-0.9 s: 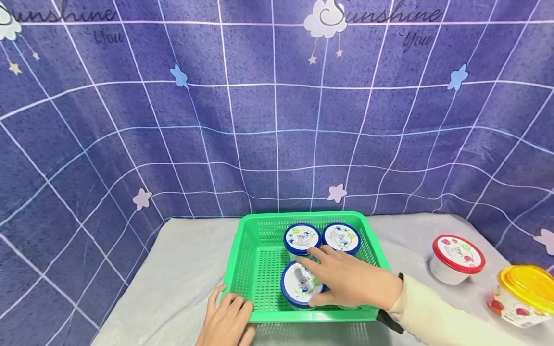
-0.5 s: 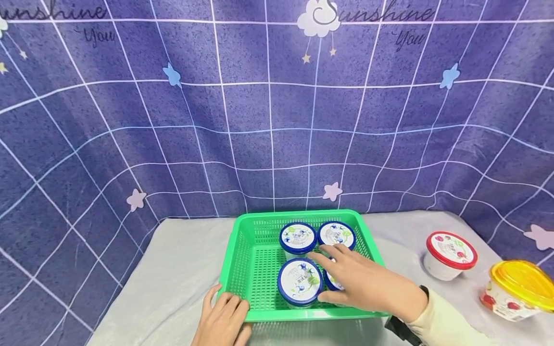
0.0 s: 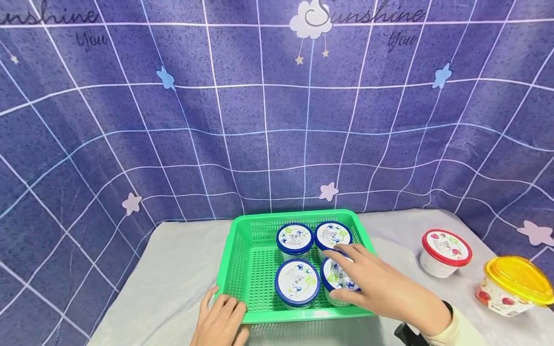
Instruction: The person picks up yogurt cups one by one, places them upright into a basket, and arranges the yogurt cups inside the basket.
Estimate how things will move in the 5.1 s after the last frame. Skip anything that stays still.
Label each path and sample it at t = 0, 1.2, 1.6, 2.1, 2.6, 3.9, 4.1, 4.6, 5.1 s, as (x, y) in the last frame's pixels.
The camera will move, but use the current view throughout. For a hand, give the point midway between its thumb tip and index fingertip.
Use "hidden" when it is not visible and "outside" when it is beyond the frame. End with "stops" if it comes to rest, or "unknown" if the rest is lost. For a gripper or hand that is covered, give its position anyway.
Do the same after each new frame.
small yogurt cup with red-rimmed lid: (444, 253) (444, 253) (439, 250) (438, 251) (433, 244) (308, 210) (286, 214) (250, 231) (255, 248)
right hand: (321, 272) (404, 234) (420, 233) (421, 237) (416, 228) (293, 206) (271, 209) (230, 223) (234, 246)

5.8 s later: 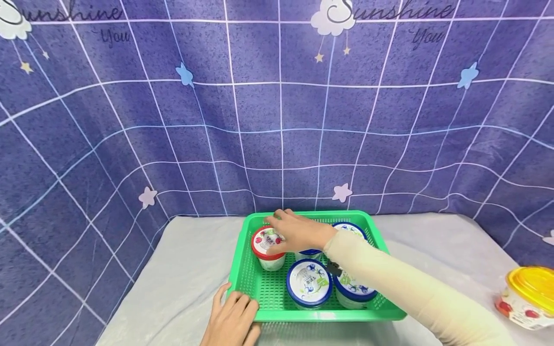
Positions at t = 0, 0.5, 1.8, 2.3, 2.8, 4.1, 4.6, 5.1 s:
strawberry yogurt tub with yellow lid: (528, 297) (528, 297) (528, 297) (528, 297) (535, 296) (445, 259) (322, 247) (267, 255)
right hand: (259, 236) (285, 238) (422, 262) (494, 269) (511, 272) (409, 236) (303, 245) (250, 260)

